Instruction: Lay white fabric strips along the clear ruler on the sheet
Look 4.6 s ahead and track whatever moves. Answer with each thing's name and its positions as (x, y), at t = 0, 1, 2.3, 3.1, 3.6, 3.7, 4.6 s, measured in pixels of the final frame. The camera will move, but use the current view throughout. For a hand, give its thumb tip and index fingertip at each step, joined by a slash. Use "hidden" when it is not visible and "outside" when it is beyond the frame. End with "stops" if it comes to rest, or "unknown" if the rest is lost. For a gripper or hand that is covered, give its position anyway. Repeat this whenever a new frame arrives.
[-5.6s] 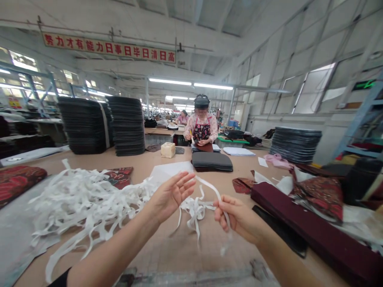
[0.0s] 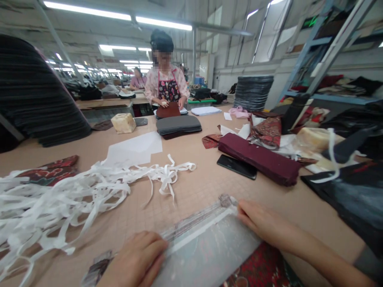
gray-backed red patterned fabric sheet: (206, 255) (220, 253) (214, 245) (194, 262) (183, 275) (185, 271) outside
left hand: (163, 256)/(170, 252) (217, 228)/(222, 222) outside outside outside outside outside
right hand: (239, 214)/(241, 218) (233, 215)/(226, 216) outside outside outside outside outside

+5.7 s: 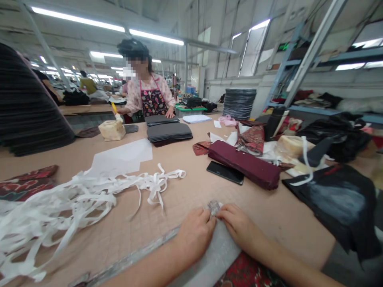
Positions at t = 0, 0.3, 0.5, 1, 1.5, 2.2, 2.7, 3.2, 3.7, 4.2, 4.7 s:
gray-backed red patterned fabric sheet: (208, 265) (210, 263) (210, 265) (211, 264) (212, 263) (214, 261) (213, 261) (213, 259) (200, 259) hidden hidden
left hand: (213, 224)/(215, 222) (212, 227)/(217, 220) (211, 227)/(217, 218) (211, 228)/(215, 220) (212, 228)/(215, 221) (212, 229)/(215, 222) (212, 229)/(215, 221) (211, 228)/(216, 219) (166, 260)/(172, 255) unknown
right hand: (224, 217)/(216, 220) (220, 213)/(216, 217) (217, 210)/(216, 215) (219, 210)/(217, 214) (216, 210)/(218, 210) (219, 204)/(217, 206) (218, 207)/(217, 211) (221, 201)/(219, 205) (227, 210)/(219, 212) (220, 245)/(227, 252) (165, 178)/(162, 178)

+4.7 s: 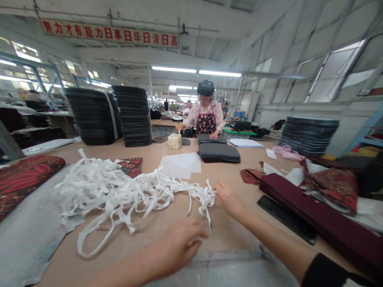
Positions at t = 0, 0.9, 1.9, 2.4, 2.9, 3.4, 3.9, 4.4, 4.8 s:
white fabric strip: hidden hidden (268, 187) (219, 205) (211, 222) (203, 227) (203, 223) (209, 220) (231, 244)
left hand: (196, 245)/(208, 242) (200, 190)/(203, 180) (195, 182)/(192, 179) (214, 195)/(213, 198) (178, 204)/(181, 205) (170, 208)/(171, 207) (170, 210)/(172, 208) (176, 209)/(175, 210) (212, 241)/(218, 231)

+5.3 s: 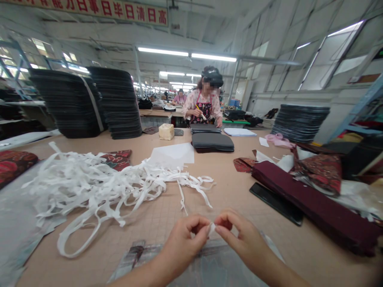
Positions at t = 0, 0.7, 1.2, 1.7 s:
white fabric strip: (212, 228) (214, 224) (212, 220) (213, 195)
left hand: (211, 227)/(214, 234) (212, 217)/(207, 224) (205, 209)/(201, 213) (199, 207)/(199, 202)
right hand: (218, 227)/(217, 229) (231, 222)/(238, 229) (230, 234)/(229, 242) (237, 210)/(235, 211)

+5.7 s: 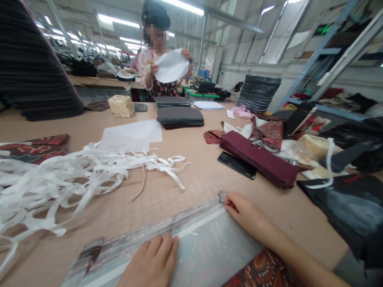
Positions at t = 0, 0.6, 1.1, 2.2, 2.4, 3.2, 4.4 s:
white fabric strip: (174, 238) (171, 240) (194, 229) hidden hidden hidden hidden
gray-backed red patterned fabric sheet: (194, 259) (194, 259) (194, 259) (215, 256) (204, 255) (195, 253) outside
right hand: (232, 205)/(229, 209) (237, 217)/(223, 216) (242, 215)/(242, 221) (231, 214)/(221, 210) (235, 215)/(222, 211) (148, 276)/(133, 278) outside

